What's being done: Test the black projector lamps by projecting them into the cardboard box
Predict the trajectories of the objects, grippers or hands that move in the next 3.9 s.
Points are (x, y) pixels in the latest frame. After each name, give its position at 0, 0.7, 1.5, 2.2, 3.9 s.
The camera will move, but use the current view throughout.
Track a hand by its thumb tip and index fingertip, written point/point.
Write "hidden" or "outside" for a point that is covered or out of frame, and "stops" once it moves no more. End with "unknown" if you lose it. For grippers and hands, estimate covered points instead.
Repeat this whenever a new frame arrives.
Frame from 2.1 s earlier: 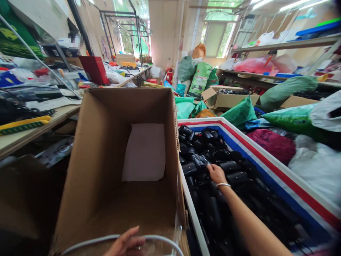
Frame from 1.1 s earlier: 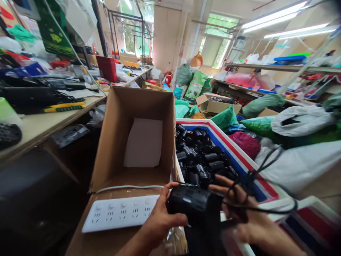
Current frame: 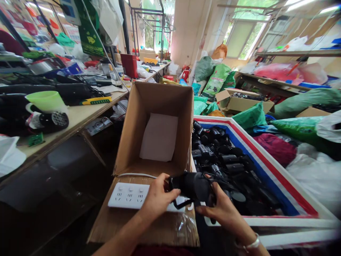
black projector lamp with cord: (193, 187) (152, 152) (156, 164) (159, 170) (167, 171)
left hand: (177, 190)/(174, 183) (141, 169)/(135, 163) (144, 172)/(138, 165) (145, 174)/(141, 164) (152, 178)/(145, 169)
right hand: (199, 203)/(202, 183) (195, 190)/(194, 192) (172, 199)/(169, 201) (171, 198)/(170, 200) unknown

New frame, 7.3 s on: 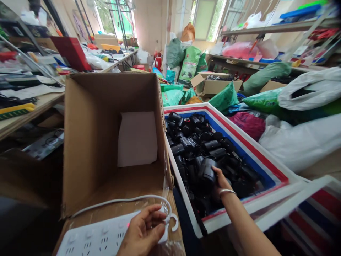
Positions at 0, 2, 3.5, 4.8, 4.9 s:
black projector lamp with cord: (207, 175) (230, 175) outside (174, 228) (174, 228)
left hand: (163, 222)/(162, 208) (166, 219)/(166, 206) (205, 175)/(202, 159) (158, 225)/(155, 212) (157, 224)/(154, 213)
right hand: (209, 166)/(203, 169) (251, 146)/(247, 148) outside (176, 255)/(188, 205) (174, 250)/(187, 205)

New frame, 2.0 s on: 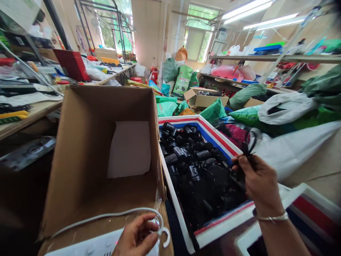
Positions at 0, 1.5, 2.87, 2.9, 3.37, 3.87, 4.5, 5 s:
black projector lamp with cord: (217, 183) outside (166, 240) (165, 239) (152, 227) (138, 231) (99, 202) (113, 205)
left hand: (158, 231)/(158, 219) (196, 184)/(193, 168) (149, 237)/(147, 225) (148, 235)/(146, 225) (131, 244)/(129, 229) outside/(95, 232) (56, 253)/(56, 240) (76, 238)/(78, 220)
right hand: (233, 156)/(230, 158) (319, 173)/(295, 176) outside/(179, 215) outside/(179, 215) (178, 219)/(170, 203) unknown

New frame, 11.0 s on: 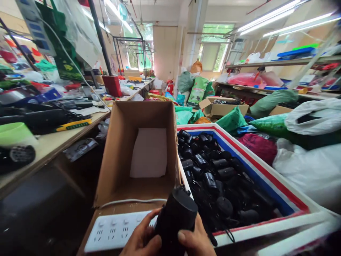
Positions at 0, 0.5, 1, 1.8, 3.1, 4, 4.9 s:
black projector lamp with cord: (176, 220) (170, 217) (176, 221) (144, 190) (156, 191) (153, 195) (143, 185)
left hand: (158, 237)/(163, 211) (153, 234)/(149, 225) (154, 233)/(156, 221) (120, 214)/(122, 202) (133, 204)/(133, 195) (132, 208)/(133, 198) (120, 207)/(122, 198)
right hand: (181, 238)/(174, 207) (160, 238)/(173, 204) (187, 206)/(185, 197) (158, 217)/(156, 211) (168, 226)/(168, 218) unknown

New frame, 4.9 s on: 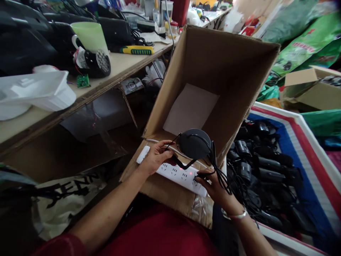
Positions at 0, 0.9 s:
black projector lamp with cord: (194, 144) (182, 139)
left hand: (175, 152)/(174, 144) (165, 150)/(165, 141)

